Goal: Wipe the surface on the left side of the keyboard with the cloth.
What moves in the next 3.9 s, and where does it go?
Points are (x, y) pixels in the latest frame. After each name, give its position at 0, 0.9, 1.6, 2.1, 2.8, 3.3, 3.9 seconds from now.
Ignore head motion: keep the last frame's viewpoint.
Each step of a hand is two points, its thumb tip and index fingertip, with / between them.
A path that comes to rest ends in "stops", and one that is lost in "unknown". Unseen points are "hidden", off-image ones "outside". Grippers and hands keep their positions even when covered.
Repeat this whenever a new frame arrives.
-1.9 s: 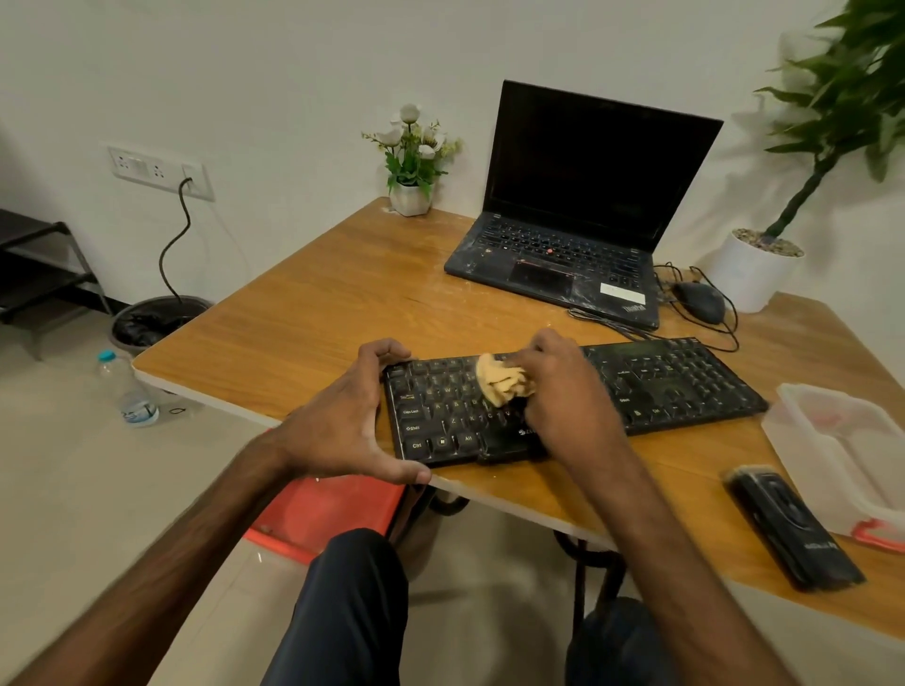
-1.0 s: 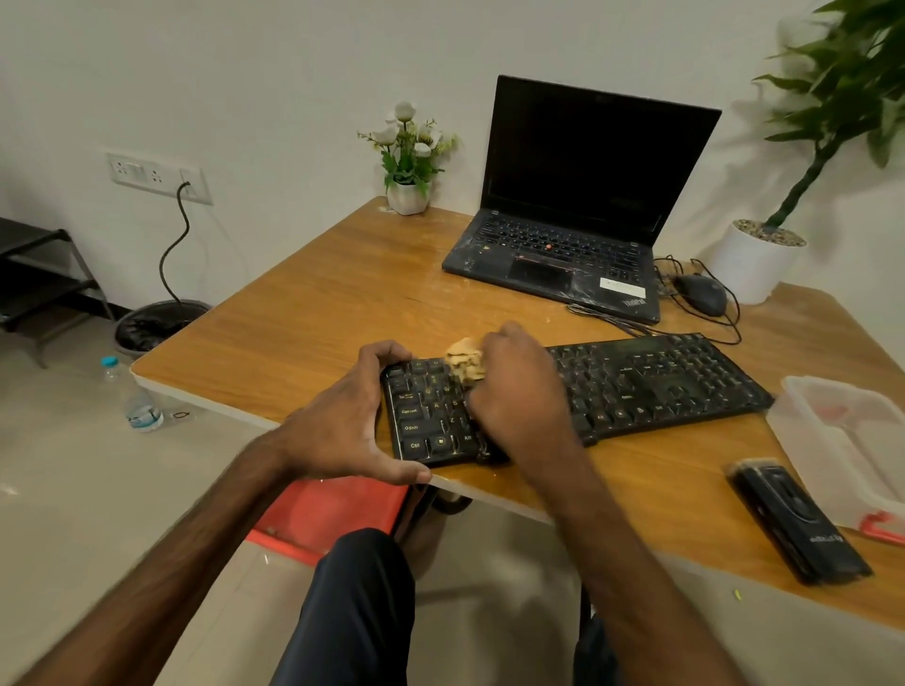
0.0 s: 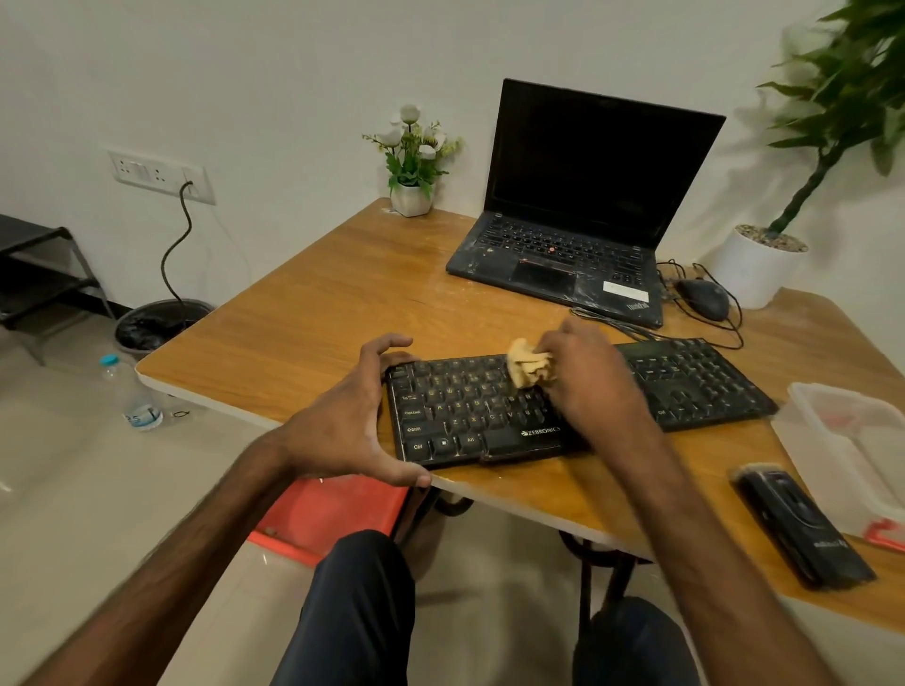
yellow cloth: (527, 365) (466, 377) (405, 362) (399, 375) (414, 415) (409, 365) (491, 353)
left hand: (428, 486)/(417, 338) (429, 483)/(419, 340) (428, 484)/(404, 313) (428, 478)/(398, 310) (431, 479)/(403, 310) (429, 481)/(408, 321) (427, 477)/(411, 336)
right hand: (542, 374)/(531, 341) (485, 385)/(469, 348) (429, 368)/(399, 337) (418, 372)/(380, 332) (441, 414)/(397, 399) (425, 366)/(406, 327) (507, 360)/(494, 327)

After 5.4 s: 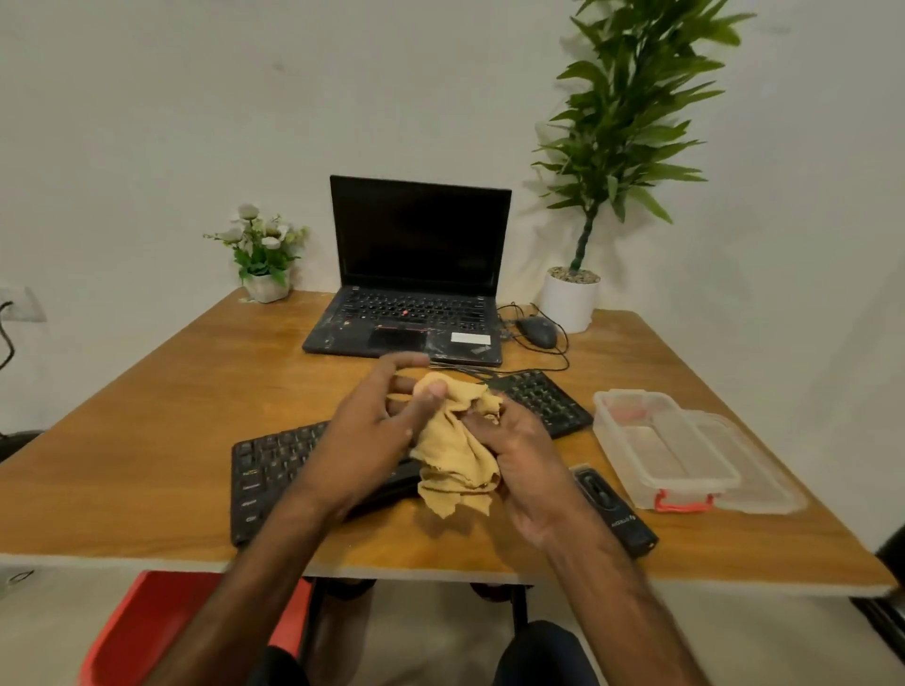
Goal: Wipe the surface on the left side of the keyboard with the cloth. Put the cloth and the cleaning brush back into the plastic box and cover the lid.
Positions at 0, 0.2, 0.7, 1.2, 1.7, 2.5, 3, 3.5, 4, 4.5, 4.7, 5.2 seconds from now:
yellow cloth: (452, 446) (478, 443) (585, 410) (684, 390) (636, 434) (679, 443) (679, 443) (679, 443) (679, 443) (679, 443) hidden hidden
black cleaning brush: (614, 511) (614, 511) (614, 511) (614, 511) (614, 511) (605, 501) (642, 476) (650, 424) (691, 452) stops
clear plastic lid: (749, 464) (749, 464) (749, 464) (749, 464) (749, 464) (749, 464) (749, 464) (749, 464) (749, 464) (772, 458) (730, 441) (685, 445)
left hand: (441, 386)/(436, 358) (492, 406)/(484, 387) (595, 339)/(594, 366) (712, 452)/(666, 354) (618, 455)/(626, 412) (596, 498)/(587, 444) (607, 470)/(602, 409) (643, 490)/(631, 411) (647, 493)/(649, 423) (667, 499)/(649, 421) (671, 504)/(645, 414) (664, 505)/(642, 420)
right hand: (459, 409)/(444, 393) (501, 397)/(507, 373) (610, 370)/(595, 385) (692, 370)/(725, 359) (647, 420)/(658, 401) (591, 500)/(606, 458) (623, 489)/(640, 461) (637, 425)/(648, 416) (751, 418)/(766, 399) (768, 483)/(822, 453) (729, 473)/(743, 441) (659, 496)/(660, 440)

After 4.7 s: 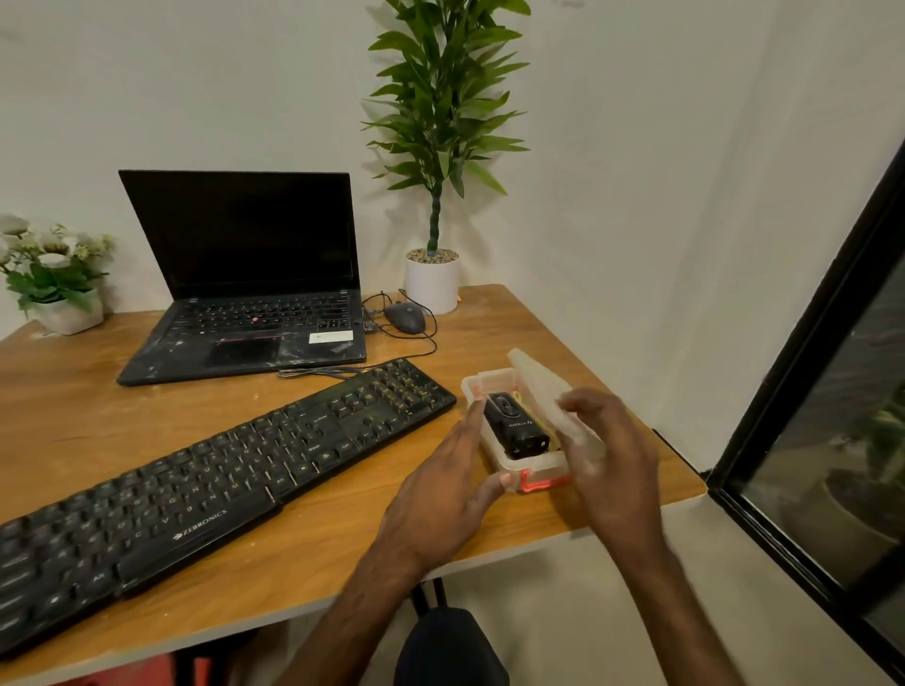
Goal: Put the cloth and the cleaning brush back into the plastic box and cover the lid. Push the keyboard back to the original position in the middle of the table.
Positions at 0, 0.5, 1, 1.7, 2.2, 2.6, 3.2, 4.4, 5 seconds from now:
black keyboard: (240, 474) (240, 474) (240, 474) (240, 474) (240, 474) (240, 474) (240, 474) (248, 471) (250, 449)
clear plastic box with red latches: (520, 431) (509, 428) (507, 422) (516, 432) (515, 431) (516, 385) (473, 333) stops
clear plastic lid: (554, 400) (513, 412) (509, 408) (516, 421) (515, 421) (516, 373) (472, 322) stops
left hand: (515, 471)/(482, 388) (510, 473)/(482, 394) (509, 470)/(493, 392) (503, 361)/(485, 373) (497, 358)/(487, 380) (477, 392)/(467, 348) (473, 415)/(453, 366) (319, 502)/(278, 425) (123, 566)/outside
right hand: (561, 430)/(566, 398) (495, 469)/(501, 410) (509, 450)/(516, 399) (496, 471)/(507, 415) (500, 470)/(512, 417) (504, 407)/(516, 372) (468, 348)/(475, 328) (425, 384)/(439, 360) (391, 435)/(426, 358)

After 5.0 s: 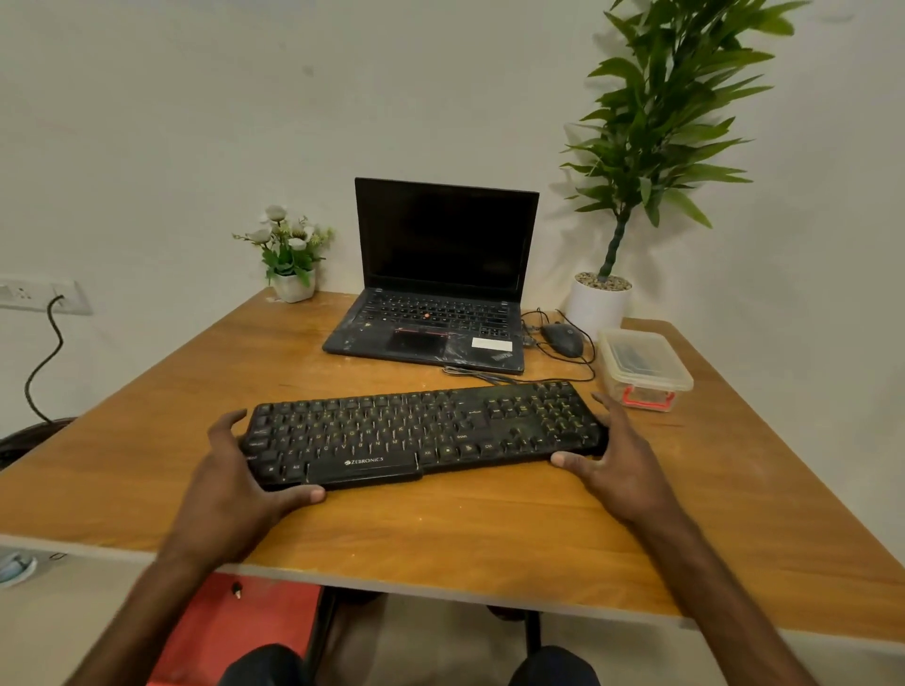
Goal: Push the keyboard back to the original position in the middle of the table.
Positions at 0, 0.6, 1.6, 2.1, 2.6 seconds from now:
black keyboard: (421, 431) (438, 350) (448, 344) (432, 340) (425, 339)
left hand: (323, 502)/(247, 408) (353, 379)/(310, 309) (379, 361)/(338, 309) (401, 395)/(366, 339) (389, 377)/(337, 351)
right hand: (549, 455)/(594, 386) (523, 393)/(576, 351) (502, 379)/(562, 342) (523, 374)/(570, 355) (516, 373)/(561, 352)

